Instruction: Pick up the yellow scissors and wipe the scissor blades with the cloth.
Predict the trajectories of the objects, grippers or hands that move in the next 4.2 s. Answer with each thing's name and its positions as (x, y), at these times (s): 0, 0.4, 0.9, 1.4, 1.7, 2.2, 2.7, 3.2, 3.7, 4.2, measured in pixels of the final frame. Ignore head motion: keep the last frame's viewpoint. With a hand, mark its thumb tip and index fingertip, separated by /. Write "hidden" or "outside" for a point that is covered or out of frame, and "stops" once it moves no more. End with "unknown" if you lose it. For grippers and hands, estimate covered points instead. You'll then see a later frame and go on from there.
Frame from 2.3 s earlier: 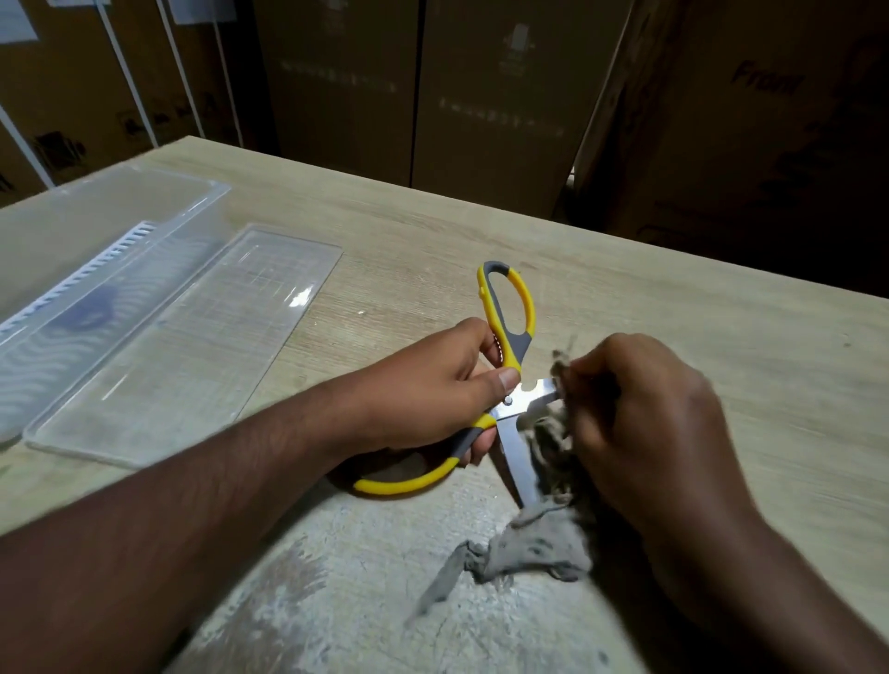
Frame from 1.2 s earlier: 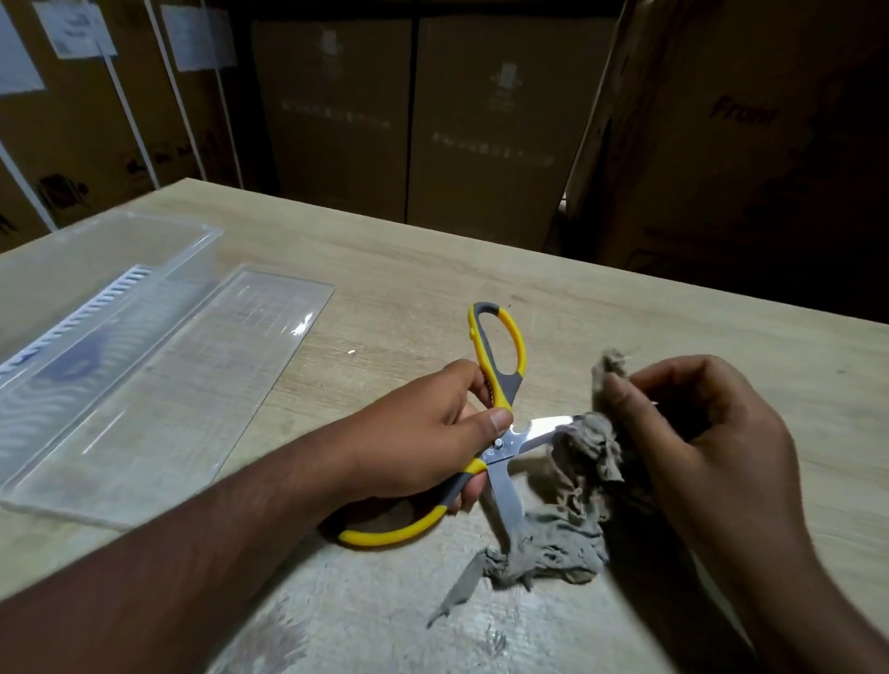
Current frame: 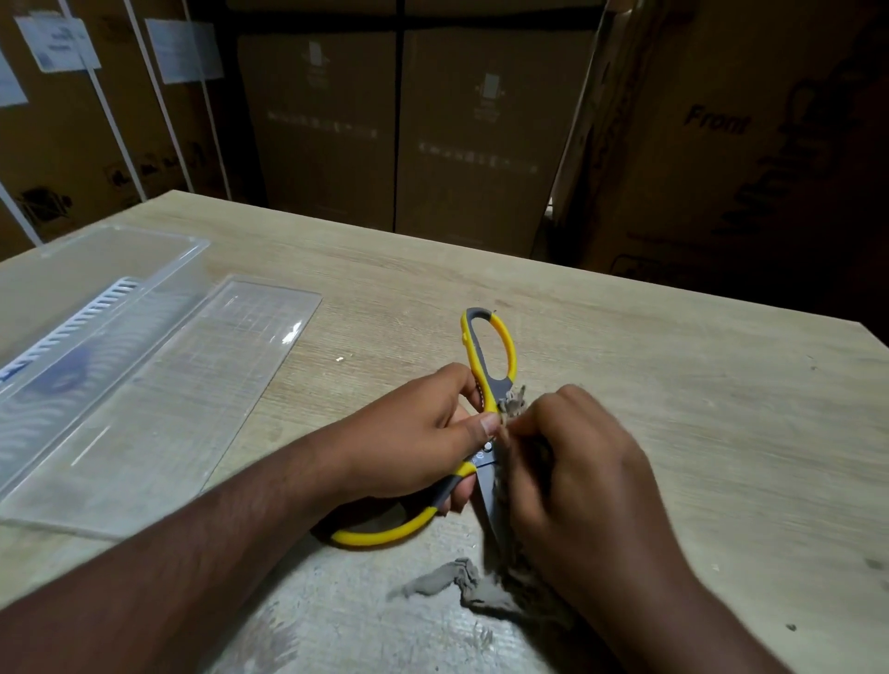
crumpled grey cloth: (511, 570) (575, 483) (549, 509) (570, 497) (577, 470) (530, 513) (542, 501) (564, 482) (548, 516) (541, 557)
right hand: (514, 431)/(529, 451) (611, 377)/(610, 385) (567, 417)/(578, 428) (598, 402)/(605, 419) (614, 373)/(607, 358) (531, 424)/(520, 415) (559, 419)/(551, 411) (595, 390)/(583, 375) (556, 429)/(535, 402) (535, 450)/(511, 440)

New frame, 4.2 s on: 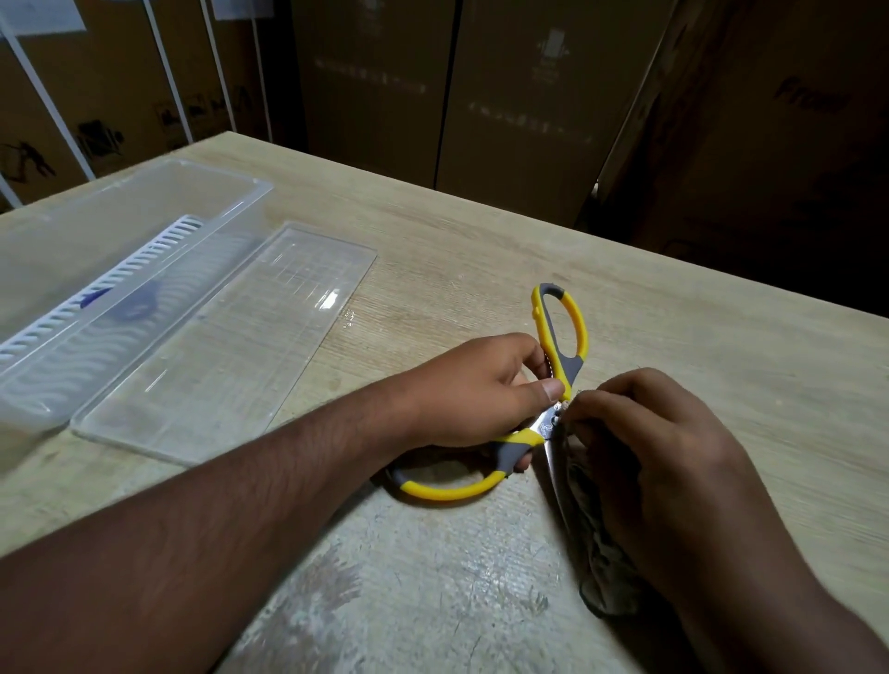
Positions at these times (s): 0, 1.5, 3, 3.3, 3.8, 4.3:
yellow and grey scissors: (549, 418) (548, 427) (544, 416) (540, 403) (531, 399) (529, 383)
crumpled grey cloth: (597, 535) (613, 519) (631, 486) (588, 502) (595, 531) (619, 535)
left hand: (556, 386)/(544, 388) (572, 395)/(544, 394) (565, 377)/(543, 383) (565, 363)/(541, 370) (559, 361)/(531, 364) (548, 345)/(522, 356)
right hand: (599, 429)/(574, 416) (607, 453)/(579, 410) (654, 410)/(635, 378) (588, 457)/(556, 427) (574, 456)/(552, 433) (616, 440)/(593, 421)

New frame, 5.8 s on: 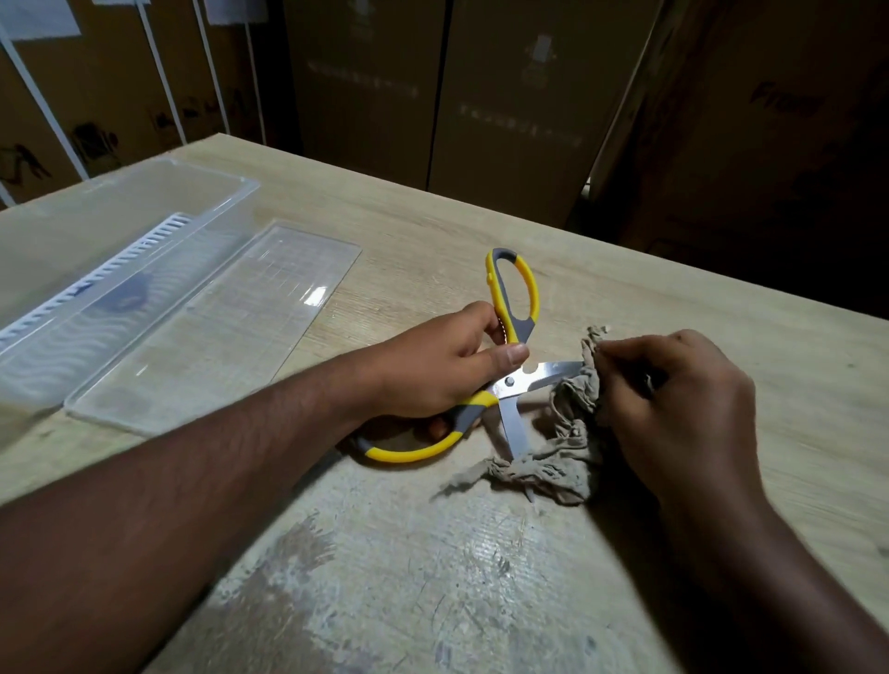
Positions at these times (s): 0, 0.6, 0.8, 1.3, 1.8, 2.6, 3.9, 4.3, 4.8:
yellow and grey scissors: (507, 385) (510, 387) (508, 386) (509, 385) (514, 385) (507, 382) (505, 350) (518, 298) (557, 363)
crumpled grey cloth: (571, 438) (582, 418) (543, 424) (543, 430) (581, 421) (547, 438) (625, 467) (783, 467) (723, 460)
left hand: (524, 345)/(503, 348) (526, 349)/(507, 351) (525, 348)/(503, 351) (525, 348)/(508, 348) (530, 350)/(513, 353) (525, 343)/(509, 347) (509, 311)/(501, 327) (492, 248)/(492, 280) (422, 239)/(442, 269)
right hand: (599, 369)/(597, 349) (629, 360)/(629, 352) (558, 363)/(562, 357) (571, 362)/(567, 353) (616, 344)/(621, 332) (557, 409)/(535, 392) (655, 425)/(652, 408) (674, 435)/(675, 428) (607, 439)/(583, 412)

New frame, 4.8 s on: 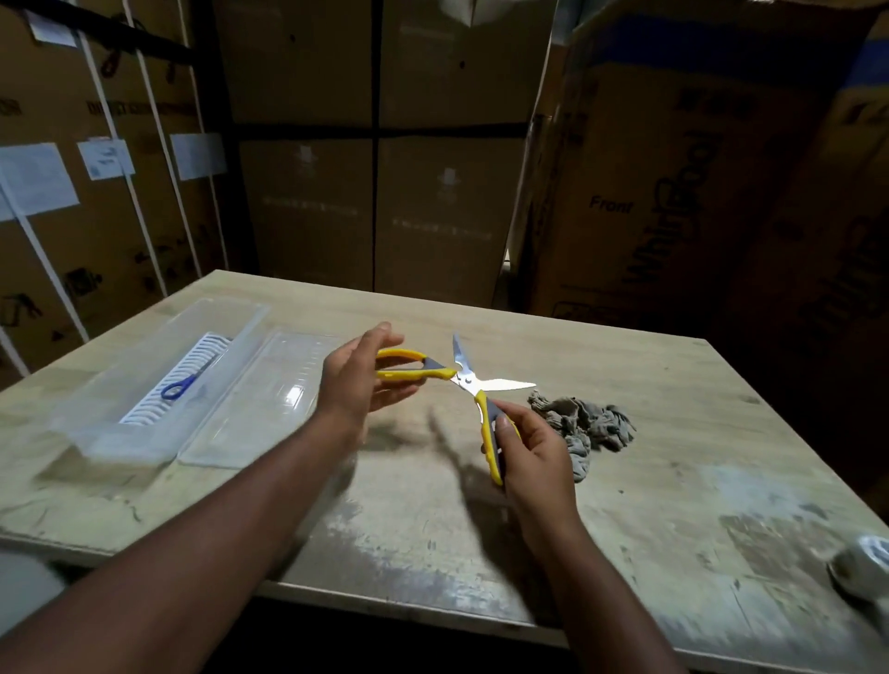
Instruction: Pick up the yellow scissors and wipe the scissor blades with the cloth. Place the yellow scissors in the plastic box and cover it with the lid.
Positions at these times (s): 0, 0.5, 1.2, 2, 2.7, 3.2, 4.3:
yellow and grey scissors: (465, 381) (456, 378) (160, 320) (146, 354) (132, 385) stops
clear plastic lid: (264, 396) (264, 396) (264, 396) (259, 396) (206, 233) (166, 325) (186, 362)
left hand: (389, 330)/(401, 344) (439, 407)/(440, 425) (191, 316)/(172, 303) (207, 350)/(183, 367) (159, 273)/(177, 271) (137, 291)/(152, 288) (210, 311)/(214, 289)
right hand: (501, 419)/(486, 407) (480, 399)/(474, 396) (341, 402)/(332, 381) (234, 467)/(251, 445) (206, 145)/(258, 123) (170, 372)/(196, 331) (209, 365)/(239, 343)

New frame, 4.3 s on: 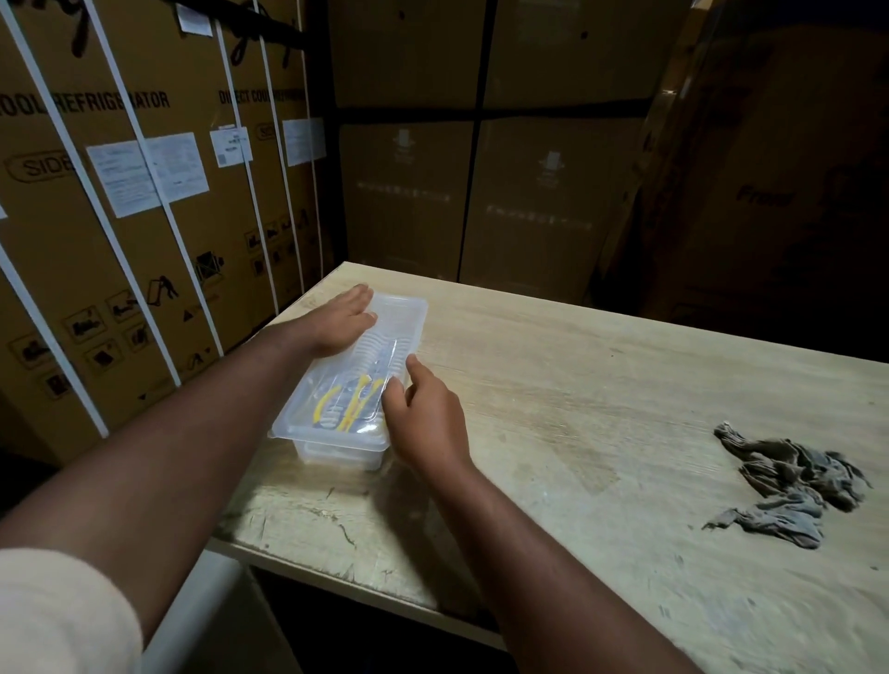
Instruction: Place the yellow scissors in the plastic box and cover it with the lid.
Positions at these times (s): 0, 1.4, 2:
left hand: (373, 313)/(369, 289) (364, 332)/(358, 308) (379, 329)/(367, 296)
right hand: (396, 378)/(412, 352) (354, 419)/(361, 379) (379, 397)/(388, 356)

